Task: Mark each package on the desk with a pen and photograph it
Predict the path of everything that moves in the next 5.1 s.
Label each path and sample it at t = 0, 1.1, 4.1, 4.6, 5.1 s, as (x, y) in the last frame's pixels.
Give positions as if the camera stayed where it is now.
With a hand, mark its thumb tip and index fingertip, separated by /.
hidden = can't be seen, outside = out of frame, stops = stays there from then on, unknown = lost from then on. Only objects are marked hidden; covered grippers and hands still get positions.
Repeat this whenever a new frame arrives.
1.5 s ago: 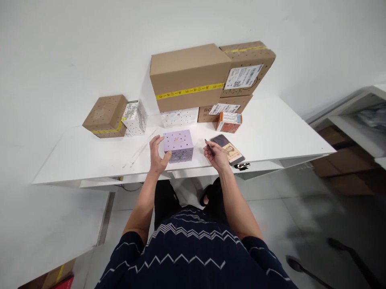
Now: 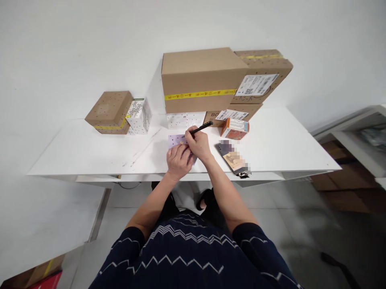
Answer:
black pen: (201, 128) (211, 145) hidden hidden hidden
smartphone with picture case: (232, 157) (232, 157) (185, 158) (186, 158) (197, 157)
right hand: (187, 132)/(187, 137) (207, 140)/(203, 135) (196, 151)/(175, 149) (197, 150)/(175, 147) (207, 151)/(186, 148)

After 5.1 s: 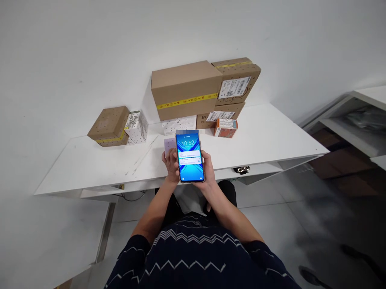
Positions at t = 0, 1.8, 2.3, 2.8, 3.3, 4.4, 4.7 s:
purple dotted box: (171, 147) (132, 156) (134, 148) stops
smartphone with picture case: (190, 156) (224, 150) stops
small orange printed box: (226, 128) (226, 128) (226, 128) (225, 125) (176, 159) stops
left hand: (184, 159)/(183, 152) (139, 165)/(111, 164) (140, 163)/(121, 163) (153, 172)/(148, 167) (167, 166)/(167, 160) (165, 165)/(169, 162) (171, 165)/(169, 160)
right hand: (199, 150)/(180, 150) (213, 153)/(211, 151) (220, 140)/(233, 131) (215, 130)/(230, 118) (172, 169)/(181, 152) (191, 165)/(187, 162) (186, 163)/(186, 157)

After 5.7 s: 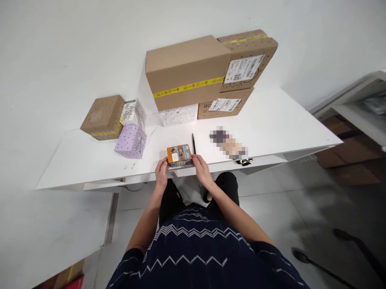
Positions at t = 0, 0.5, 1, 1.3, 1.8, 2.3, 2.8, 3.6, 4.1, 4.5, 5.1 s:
black pen: (194, 144) (194, 144) (193, 142) (197, 142) (212, 144) (213, 145) (201, 140) (199, 140) (210, 134) (194, 143) (193, 152)
small orange printed box: (180, 155) (177, 154) (176, 150) (179, 149) (182, 146) stops
left hand: (166, 161)/(168, 159) (169, 163)/(166, 156) (180, 162)/(163, 148) (182, 159)/(172, 147) (184, 156)/(176, 146) (183, 156)/(176, 146) (184, 156)/(176, 146) (184, 156)/(176, 146) (184, 156)/(176, 146) (181, 158)/(176, 146) (181, 158)/(175, 145)
right hand: (194, 157)/(189, 157) (189, 153)/(186, 153) (193, 148)/(193, 140) (198, 148)/(193, 145) (208, 142)/(211, 144) (204, 142)/(206, 141) (189, 142)/(190, 143) (187, 144)/(187, 146) (198, 137)/(198, 141) (195, 150)/(197, 149) (219, 147)/(229, 136)

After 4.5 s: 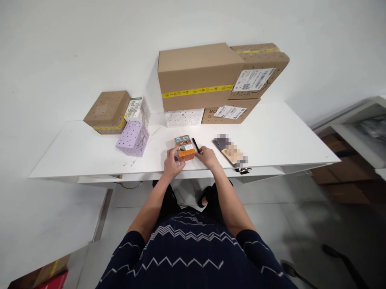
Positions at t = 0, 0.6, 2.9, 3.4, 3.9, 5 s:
smartphone with picture case: (230, 151) (228, 149) (190, 167) (188, 168) (195, 165) (232, 151)
small orange printed box: (185, 148) (185, 147) hidden hidden (181, 143) (157, 127)
right hand: (196, 153)/(198, 152) (221, 152)/(231, 143) (199, 158)/(181, 159) (195, 159)/(177, 162) (203, 158)/(186, 159) (210, 150)/(208, 150)

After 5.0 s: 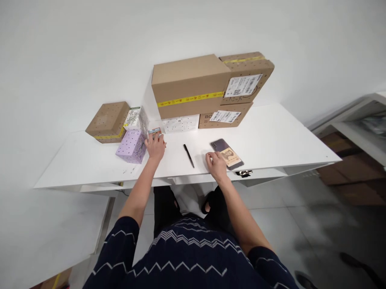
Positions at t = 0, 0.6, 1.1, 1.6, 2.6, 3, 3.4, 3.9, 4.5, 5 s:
small orange printed box: (155, 135) (152, 115) (150, 121) stops
large plain cardboard box with yellow tape: (190, 87) (190, 87) (188, 86) (159, 119) (173, 147) (172, 146) (166, 151) (174, 155) (173, 154) (170, 151)
left hand: (164, 143)/(163, 135) (156, 121)/(157, 117) unknown
right hand: (208, 155)/(206, 155) (204, 157)/(202, 160) (212, 113)/(218, 99) (214, 140)/(211, 123) (212, 151)/(204, 146) (212, 152)/(203, 148) (209, 155)/(199, 151) (214, 161)/(202, 160) (209, 159)/(204, 157) (208, 162)/(203, 153)

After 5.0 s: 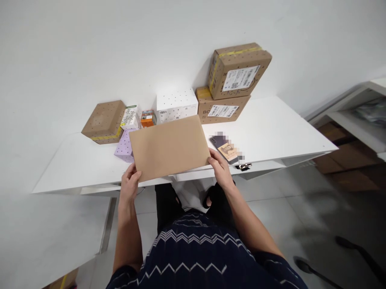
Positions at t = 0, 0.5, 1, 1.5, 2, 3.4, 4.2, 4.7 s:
black pen: hidden hidden hidden hidden (238, 110) (194, 117) (208, 141) hidden
left hand: (142, 170)/(141, 161) (151, 174)/(144, 167) (143, 171)/(135, 164) (175, 146)/(175, 138) (185, 144)/(183, 136) stops
right hand: (209, 158)/(203, 149) (200, 164)/(201, 157) (206, 159)/(205, 152) (206, 153)/(206, 154) (218, 117)/(218, 118) (185, 125)/(185, 129) (207, 151)/(208, 152) (216, 149)/(225, 142)

